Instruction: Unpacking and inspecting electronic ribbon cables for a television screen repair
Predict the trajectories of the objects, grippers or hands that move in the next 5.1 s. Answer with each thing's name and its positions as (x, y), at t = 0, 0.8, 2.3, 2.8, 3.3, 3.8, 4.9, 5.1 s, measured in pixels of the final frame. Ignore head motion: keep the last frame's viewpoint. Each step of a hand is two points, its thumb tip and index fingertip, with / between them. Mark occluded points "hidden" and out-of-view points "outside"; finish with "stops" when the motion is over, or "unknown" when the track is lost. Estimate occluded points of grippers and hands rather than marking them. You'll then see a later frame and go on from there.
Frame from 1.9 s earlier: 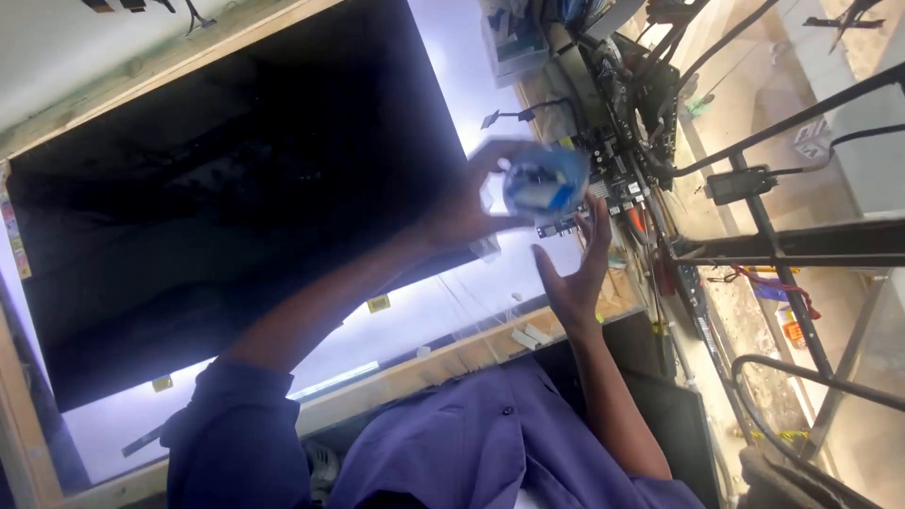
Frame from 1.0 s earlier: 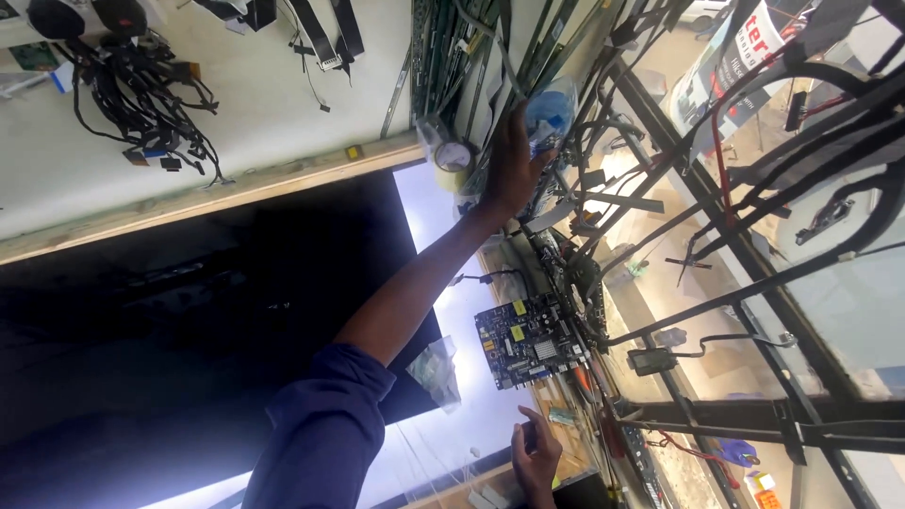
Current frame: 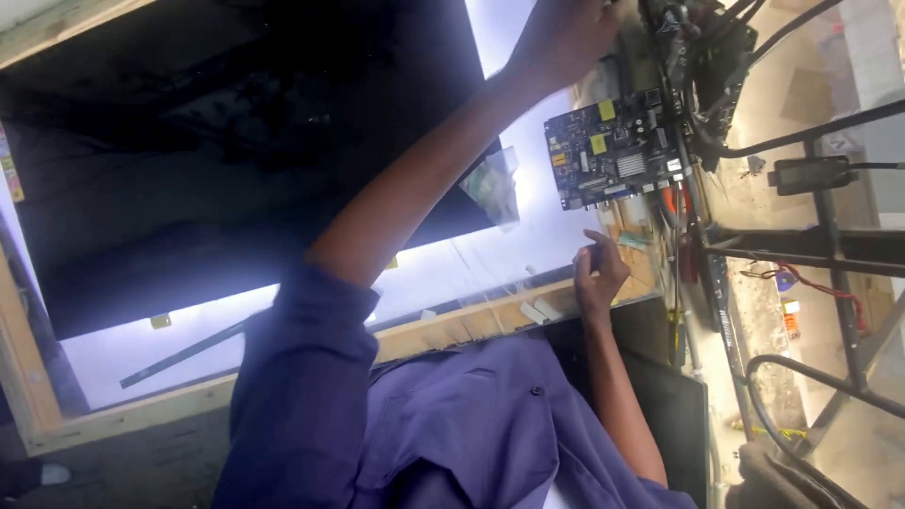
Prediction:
small clear plastic bag: (492, 187) (402, 267) (328, 347) (343, 341) (328, 337) (330, 336) (324, 339) (319, 341)
bunch of green ribbon cables: (484, 184) (412, 269) (327, 330) (337, 331) (328, 327) (330, 338) (328, 353) (323, 355)
left hand: (619, 15)/outside (386, 330)/(369, 295) (344, 341)/(348, 354) (337, 351)/(335, 366) (344, 353)/(341, 369) (363, 354)/(351, 365) (272, 364)/(279, 307) (263, 361)/(278, 311)
right hand: (584, 248)/(585, 232) (455, 259)/(457, 265) (358, 353)/(367, 346) (393, 343)/(393, 331) (376, 359)/(357, 346) (369, 352)/(370, 328) (370, 314)/(358, 308) (356, 315)/(345, 309)

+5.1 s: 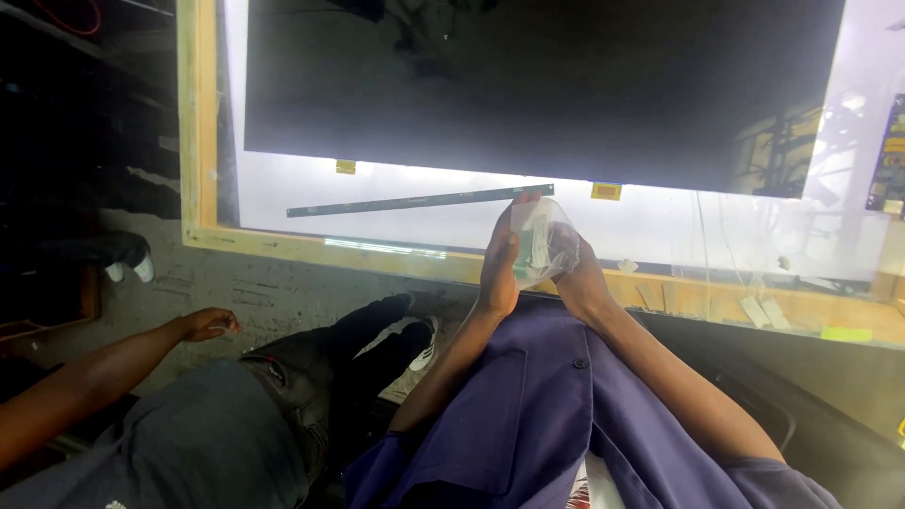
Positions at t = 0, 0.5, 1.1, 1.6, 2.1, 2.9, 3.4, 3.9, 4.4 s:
small clear plastic bag: (542, 240) (530, 244) (519, 243) (493, 230) (460, 233) (424, 223) (418, 216) stops
bunch of green ribbon cables: (532, 257) (525, 256) (534, 253) (544, 250) (559, 246) (594, 265) (576, 251) (545, 247) (545, 249)
left hand: (513, 234)/(523, 191) (503, 232)/(501, 253) (499, 246)/(506, 246) (473, 229)/(481, 228) (444, 232)/(448, 231) (411, 238)/(384, 229) (479, 231)/(501, 216) (525, 214)/(560, 196) (520, 216)/(563, 199)
right hand: (562, 233)/(548, 223) (555, 230)/(538, 231) (544, 240)/(529, 232) (554, 234)/(536, 232) (560, 232)/(549, 228) (586, 239)/(592, 241) (621, 229)/(566, 224) (596, 258)/(591, 231) (562, 268)/(578, 261)

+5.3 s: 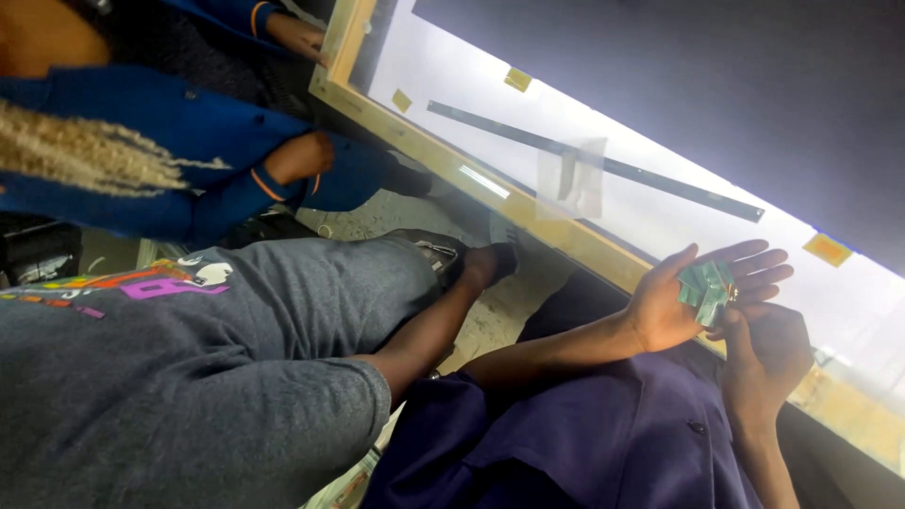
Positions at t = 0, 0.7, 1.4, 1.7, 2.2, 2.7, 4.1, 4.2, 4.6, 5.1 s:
bunch of green ribbon cables: (706, 288) (693, 279) (693, 274) (688, 265) (682, 273) (675, 265) (628, 259) (615, 255) (614, 268) (619, 269)
left hand: (696, 245)/(767, 243) (682, 238)/(752, 234) (692, 236)/(738, 242) (691, 238)/(721, 232) (687, 235)/(709, 249) (677, 229)/(695, 239) (636, 229)/(653, 233) (621, 226)/(634, 234) (626, 241)/(637, 249) (632, 242)/(641, 256)
right hand: (727, 305)/(739, 314) (712, 306)/(725, 305) (707, 312)/(698, 311) (709, 322)/(695, 332) (714, 315)/(702, 312) (709, 308)/(705, 303) (765, 307)/(762, 301) (748, 299)/(755, 291) (694, 278)/(719, 269) (699, 287)/(714, 271)

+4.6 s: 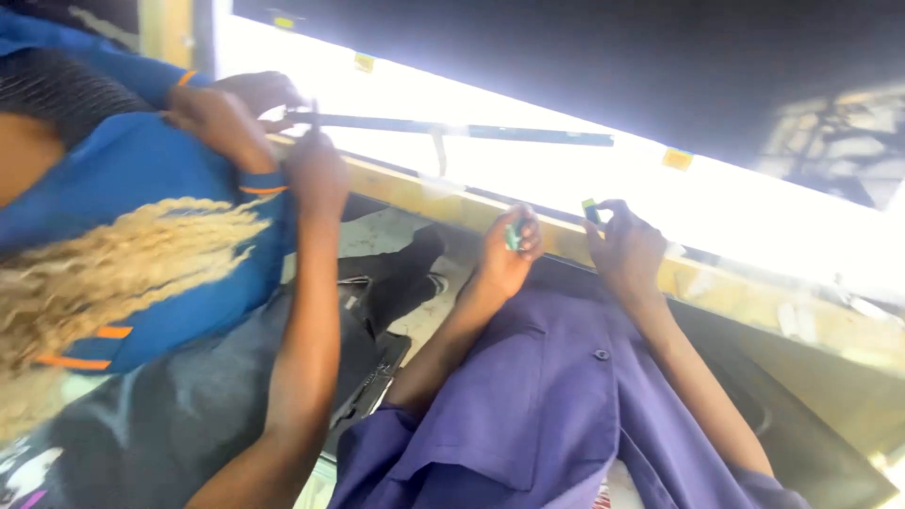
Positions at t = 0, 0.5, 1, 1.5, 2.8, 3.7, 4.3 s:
bunch of green ribbon cables: (515, 236) (517, 239) (518, 235) (526, 232) (531, 243) (573, 239) (577, 240)
small green ribbon cable: (591, 213) (589, 218) (586, 218) (583, 215) (565, 159) stops
small green ribbon cable: hidden hidden hidden hidden hidden (597, 240) (638, 224)
left hand: (518, 209)/(529, 213) (521, 209)/(532, 220) (526, 208)/(537, 217) (538, 205)/(544, 214) (533, 219)/(551, 215) (577, 211)/(605, 201) (586, 221)/(597, 229)
right hand: (586, 225)/(603, 211) (591, 232)/(599, 214) (591, 230)/(598, 216) (590, 232)/(598, 213) (585, 177)/(584, 163) (607, 236)/(609, 241) (644, 214)/(642, 229)

